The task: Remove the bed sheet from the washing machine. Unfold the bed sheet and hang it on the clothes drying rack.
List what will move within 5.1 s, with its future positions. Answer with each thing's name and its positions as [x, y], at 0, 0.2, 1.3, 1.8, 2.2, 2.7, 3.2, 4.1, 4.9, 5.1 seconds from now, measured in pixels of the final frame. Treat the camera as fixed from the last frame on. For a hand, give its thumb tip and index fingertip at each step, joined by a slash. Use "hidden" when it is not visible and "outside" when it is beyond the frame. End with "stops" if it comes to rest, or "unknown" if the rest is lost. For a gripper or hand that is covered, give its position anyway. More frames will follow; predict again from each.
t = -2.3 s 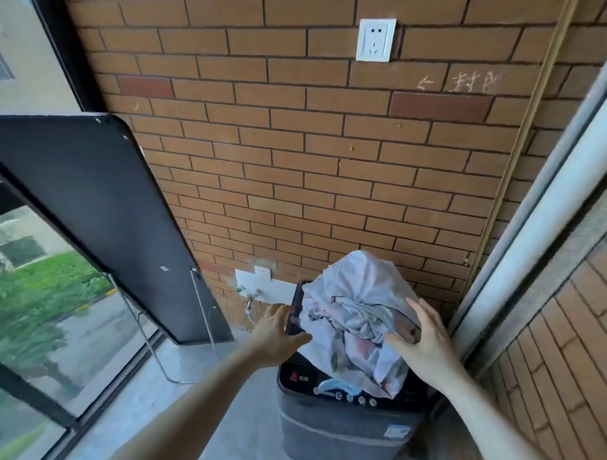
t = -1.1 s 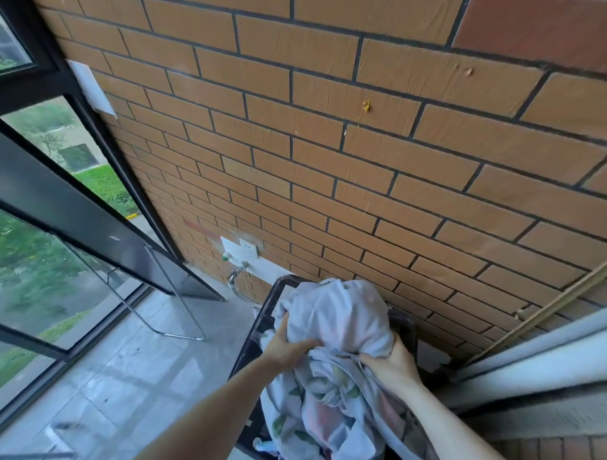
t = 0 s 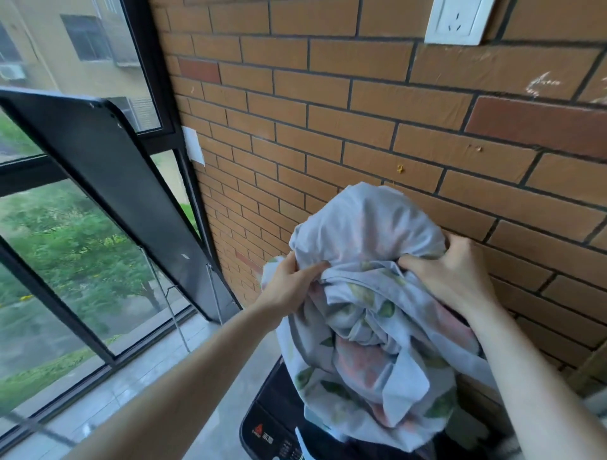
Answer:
floral bed sheet: [370, 313] [354, 301] outside hidden hidden hidden hidden hidden hidden hidden
left hand: [326, 260]/[320, 255] [310, 247]/[304, 243] unknown
right hand: [401, 260]/[424, 267] [390, 245]/[416, 252] outside unknown

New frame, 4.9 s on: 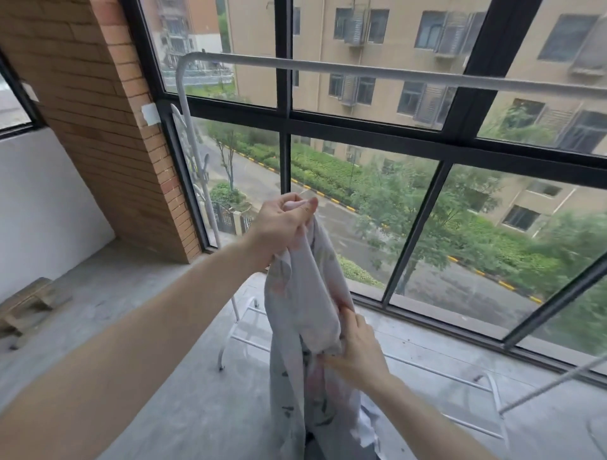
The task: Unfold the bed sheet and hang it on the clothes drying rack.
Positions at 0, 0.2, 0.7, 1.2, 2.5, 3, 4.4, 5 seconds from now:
floral bed sheet: [311, 341] [307, 343] [298, 333] [306, 335] [299, 319] [294, 305] [184, 181] [192, 75]
left hand: [314, 200]/[304, 216] [297, 173]/[289, 199] [271, 176]/[273, 201] [273, 275]/[269, 250] [227, 219]/[240, 228] [223, 146]/[227, 161] [68, 36]/[84, 41] outside
right hand: [320, 353]/[336, 322] [340, 344]/[336, 346] [329, 332]/[323, 334] [346, 224]/[356, 241] [345, 232]/[362, 257] [348, 318]/[346, 326] [315, 69]/[304, 64] outside

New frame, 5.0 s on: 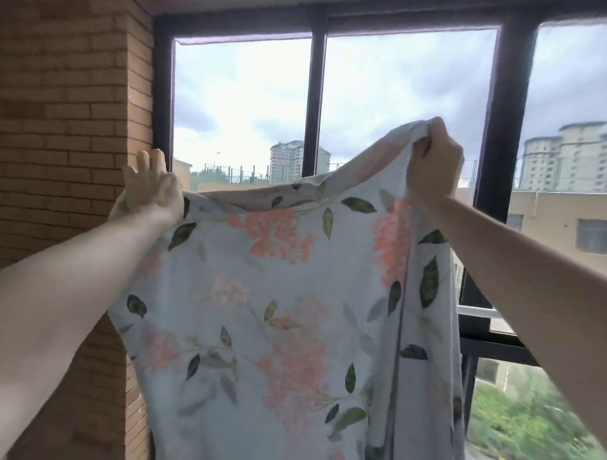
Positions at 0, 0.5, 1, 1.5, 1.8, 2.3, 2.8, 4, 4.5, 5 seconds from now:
floral bed sheet: [299, 318] [323, 243] [302, 240] [309, 293] [315, 328] [318, 328] [326, 359] [379, 332] [362, 346] [365, 355]
left hand: [166, 187]/[167, 190] [196, 141]/[186, 142] [236, 149]/[232, 113] [253, 220]/[256, 197] [259, 257]/[264, 243] [322, 272]/[302, 282] [326, 274]/[307, 286] [314, 290]/[307, 294] [313, 289]/[312, 297] [310, 283]/[302, 292]
right hand: [434, 137]/[421, 142] [417, 105]/[408, 107] [382, 155]/[377, 144] [357, 245]/[362, 225] [357, 271]/[358, 257] [345, 255]/[341, 252] [369, 352]/[393, 331] [449, 167]/[440, 166] [409, 302]/[409, 299] [361, 269]/[351, 264]

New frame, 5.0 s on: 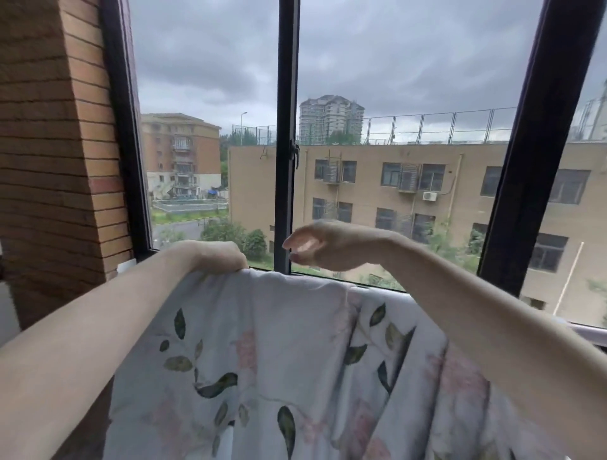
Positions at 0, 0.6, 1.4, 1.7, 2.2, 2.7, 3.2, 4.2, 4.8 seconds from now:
floral bed sheet: [303, 370] [267, 379] [217, 363] [239, 347] [262, 362] [243, 368] [233, 330] [239, 377] [241, 386]
left hand: [234, 267]/[226, 279] [230, 245]/[229, 257] [148, 157]/[143, 177] [209, 133]/[208, 144] [225, 255]/[222, 260] [135, 297]/[140, 300] [155, 141]/[172, 139] [257, 262]/[237, 278] [254, 261]/[234, 278]
right hand: [293, 251]/[287, 242] [260, 268]/[295, 297] [269, 257]/[294, 288] [283, 255]/[300, 278] [302, 271]/[310, 284] [278, 264]/[294, 281] [310, 255]/[313, 275] [348, 332]/[376, 318] [518, 293]/[504, 296]

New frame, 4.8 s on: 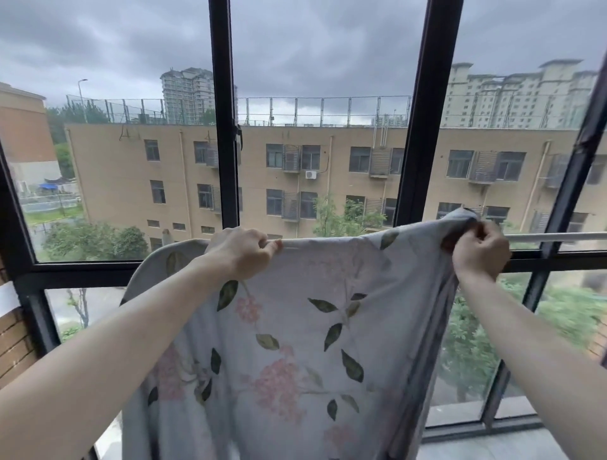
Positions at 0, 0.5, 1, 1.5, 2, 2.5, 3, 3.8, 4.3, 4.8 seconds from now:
floral bed sheet: [294, 346] [330, 309] [339, 319] [354, 325] [381, 320] [371, 345] [437, 327] [532, 321] [528, 302] [517, 308]
left hand: [279, 237]/[257, 257] [278, 234]/[258, 256] [277, 251]/[278, 265] [386, 232]/[379, 245] [400, 234]/[382, 251] [406, 238]/[388, 254] [419, 235]/[411, 251] [528, 235]/[502, 248] unknown
right hand: [475, 222]/[463, 226] [467, 99]/[454, 101] [406, 252]/[411, 259] [387, 252]/[383, 252] [451, 217]/[454, 214] [560, 229]/[555, 232] [502, 231]/[502, 237] outside outside [576, 227]/[575, 227]

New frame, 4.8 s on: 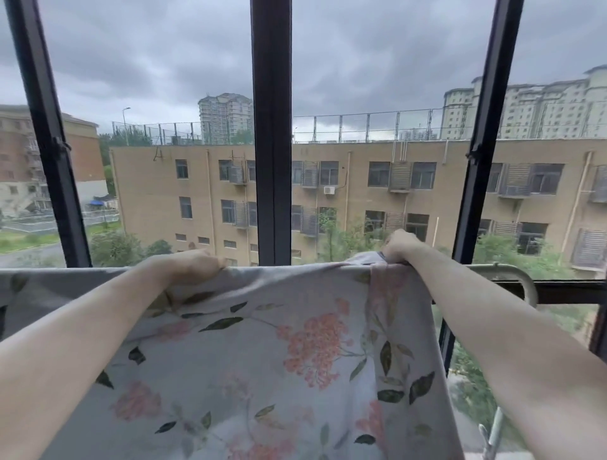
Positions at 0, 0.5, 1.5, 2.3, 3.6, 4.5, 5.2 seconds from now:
floral bed sheet: [247, 360] [247, 349] [231, 363] [241, 374] [297, 364] [250, 375] [85, 418]
left hand: [224, 261]/[216, 270] [225, 213]/[216, 231] [335, 260]/[315, 280] [329, 261]/[319, 277] [337, 264]/[329, 277] [199, 261]/[184, 274] outside
right hand: [380, 257]/[389, 256] [373, 274]/[379, 274] [374, 295]/[397, 280] [458, 299]/[449, 297] [409, 237]/[409, 243] [374, 256]/[375, 279] [113, 278]/[124, 263]

